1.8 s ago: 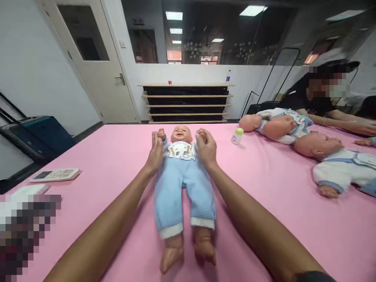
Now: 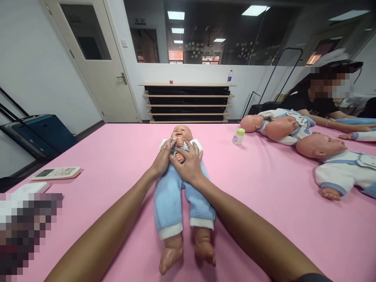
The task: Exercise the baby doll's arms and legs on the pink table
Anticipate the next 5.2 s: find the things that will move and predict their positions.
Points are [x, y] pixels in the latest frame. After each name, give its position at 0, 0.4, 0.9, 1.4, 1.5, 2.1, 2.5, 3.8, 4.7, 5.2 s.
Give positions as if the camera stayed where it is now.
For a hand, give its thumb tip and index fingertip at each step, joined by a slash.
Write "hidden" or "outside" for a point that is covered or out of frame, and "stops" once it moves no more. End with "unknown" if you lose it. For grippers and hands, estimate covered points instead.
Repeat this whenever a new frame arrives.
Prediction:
right hand: [174, 154]/[176, 149] [176, 155]/[178, 147] [229, 140]/[228, 140] [210, 133]/[204, 127] [191, 141]/[188, 135] [222, 139]/[222, 135] [221, 134]/[220, 129] [223, 138]/[222, 135] unknown

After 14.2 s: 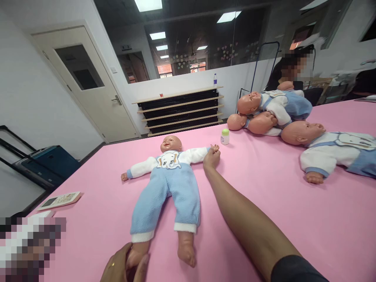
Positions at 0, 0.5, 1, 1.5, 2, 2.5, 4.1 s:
right hand: [214, 149]/[215, 148] [214, 149]/[214, 148] [206, 149]/[214, 145] [197, 149]/[211, 140] [194, 152]/[209, 142] [195, 150]/[207, 138] [200, 151]/[204, 149]

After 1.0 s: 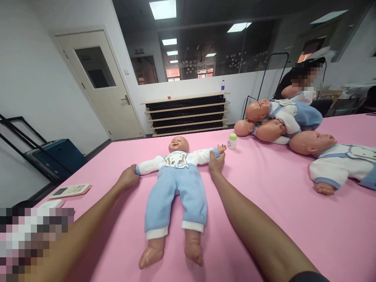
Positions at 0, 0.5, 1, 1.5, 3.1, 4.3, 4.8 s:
baby doll in blue overalls: [177, 182] [177, 181] [179, 182] [184, 181] [183, 180] [184, 180] [186, 185]
left hand: [138, 176]/[139, 169] [149, 157]/[137, 150] [159, 158]/[152, 155] [159, 155]/[153, 148] [155, 162]/[151, 155] [151, 147]/[151, 143] [167, 150]/[165, 148]
right hand: [214, 152]/[221, 148] [206, 151]/[220, 143] [202, 154]/[218, 145] [203, 152]/[216, 141] [209, 154]/[212, 152] [211, 138]/[214, 139] [199, 146]/[201, 145]

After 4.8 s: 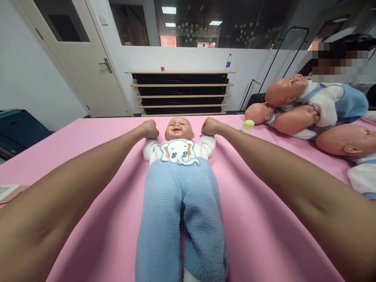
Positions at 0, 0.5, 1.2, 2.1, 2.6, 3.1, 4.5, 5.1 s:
baby doll in blue overalls: [180, 185] [180, 186] [179, 190] [180, 188] [181, 185] [181, 183] [180, 193] [180, 185]

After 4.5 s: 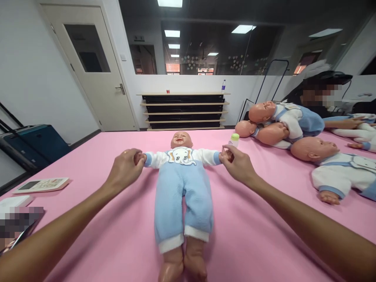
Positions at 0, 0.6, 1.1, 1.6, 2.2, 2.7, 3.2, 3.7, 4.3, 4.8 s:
left hand: [144, 158]/[143, 156] [168, 147]/[165, 146] [161, 137]/[159, 138] [150, 169]/[148, 172] [149, 184]/[147, 186] [135, 179]/[133, 174] [130, 165]/[125, 159] outside/[186, 252] [122, 279]/[149, 246] [121, 258]/[122, 245]
right hand: [223, 156]/[223, 148] [200, 145]/[202, 144] [205, 137]/[207, 138] [222, 163]/[222, 163] [223, 181]/[222, 177] [226, 177]/[230, 166] [226, 175]/[231, 166] [227, 175]/[230, 167] [230, 175]/[231, 167] [229, 161]/[232, 162]

